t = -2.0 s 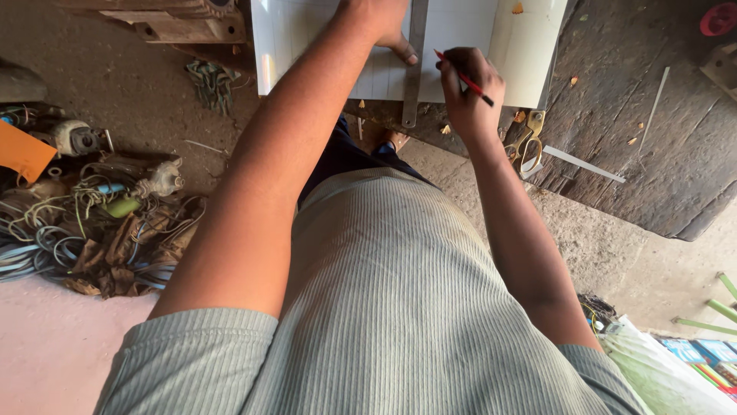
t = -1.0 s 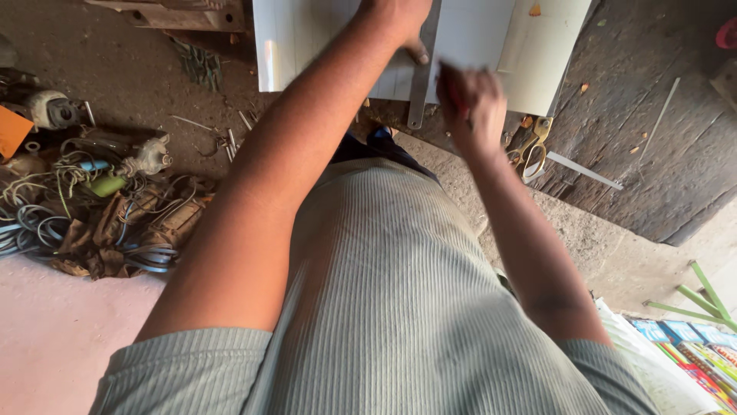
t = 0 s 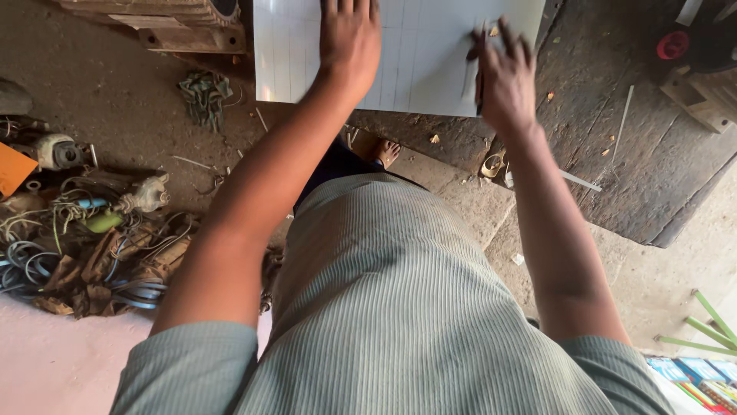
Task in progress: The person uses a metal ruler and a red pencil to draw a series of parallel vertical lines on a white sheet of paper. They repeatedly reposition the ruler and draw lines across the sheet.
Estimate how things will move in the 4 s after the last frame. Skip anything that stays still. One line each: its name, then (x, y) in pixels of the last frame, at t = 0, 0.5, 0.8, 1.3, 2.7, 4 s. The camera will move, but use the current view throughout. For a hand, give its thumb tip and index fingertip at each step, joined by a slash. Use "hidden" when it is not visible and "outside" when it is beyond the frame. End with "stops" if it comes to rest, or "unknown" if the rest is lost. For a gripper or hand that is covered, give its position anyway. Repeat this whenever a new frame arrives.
long metal ruler: (377, 60) (335, 41) stops
red pencil: (479, 83) (439, 138) (443, 140) (445, 141) (437, 143) (462, 141)
small translucent template strip: (471, 67) (433, 104) (438, 106) (441, 107) (435, 106) (415, 117)
right hand: (485, 58)/(469, 33) (431, 137)/(431, 129) (435, 139)/(435, 130) (436, 137)/(437, 128) (429, 137)/(430, 126) (447, 125)/(448, 106)

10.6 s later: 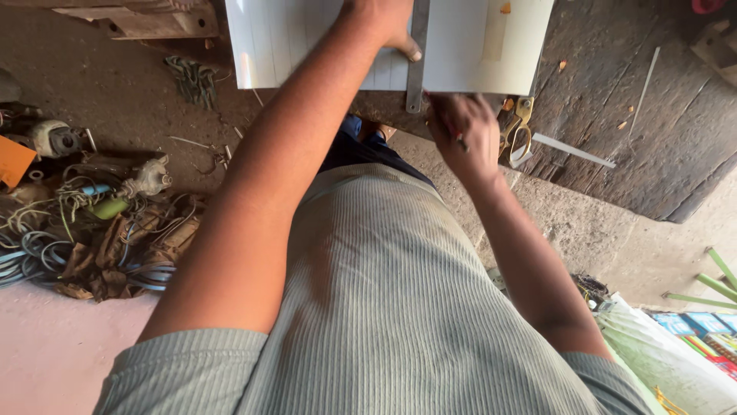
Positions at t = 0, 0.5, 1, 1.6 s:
red pencil: (447, 122) (469, 77) (493, 28) (448, 127)
small translucent template strip: (494, 32) (493, 10) outside (429, 87)

